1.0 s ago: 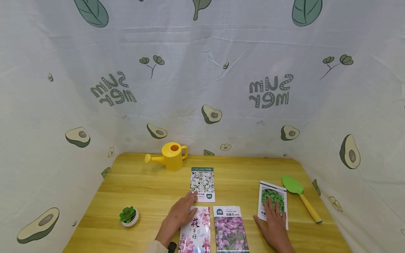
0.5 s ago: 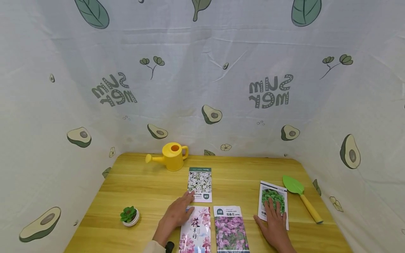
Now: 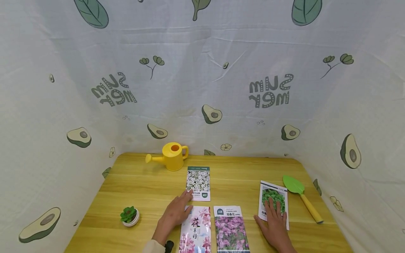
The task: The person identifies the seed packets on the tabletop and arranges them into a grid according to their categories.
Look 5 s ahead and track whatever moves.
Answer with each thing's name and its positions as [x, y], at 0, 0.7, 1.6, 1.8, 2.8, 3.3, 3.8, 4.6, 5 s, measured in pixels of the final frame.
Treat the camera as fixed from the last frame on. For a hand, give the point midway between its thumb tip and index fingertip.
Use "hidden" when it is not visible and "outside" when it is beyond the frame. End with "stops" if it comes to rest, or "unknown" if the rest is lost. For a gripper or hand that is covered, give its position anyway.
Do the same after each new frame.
green-leaf seed packet: [273, 204] [274, 203] [268, 198] [267, 197] [259, 191] [255, 188] [249, 185] [241, 183] [238, 182]
right hand: [268, 210] [268, 209] [266, 203] [265, 202] [258, 197] [254, 194] [249, 192] [241, 190] [238, 190]

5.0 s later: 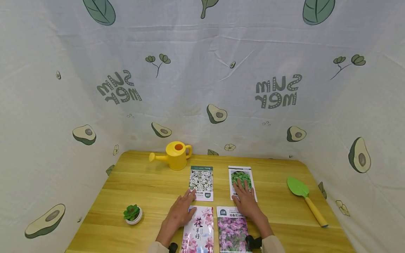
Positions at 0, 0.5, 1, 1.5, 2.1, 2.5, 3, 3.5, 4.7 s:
green-leaf seed packet: [242, 183] [239, 183] [235, 183] [231, 183] stops
left hand: [204, 204] [204, 204] [204, 205] [204, 205] [204, 205] [204, 202] [204, 201] [205, 200] [217, 230]
right hand: [242, 191] [238, 190] [234, 190] [230, 191] [228, 191] [228, 192] [228, 191] [230, 190] [229, 227]

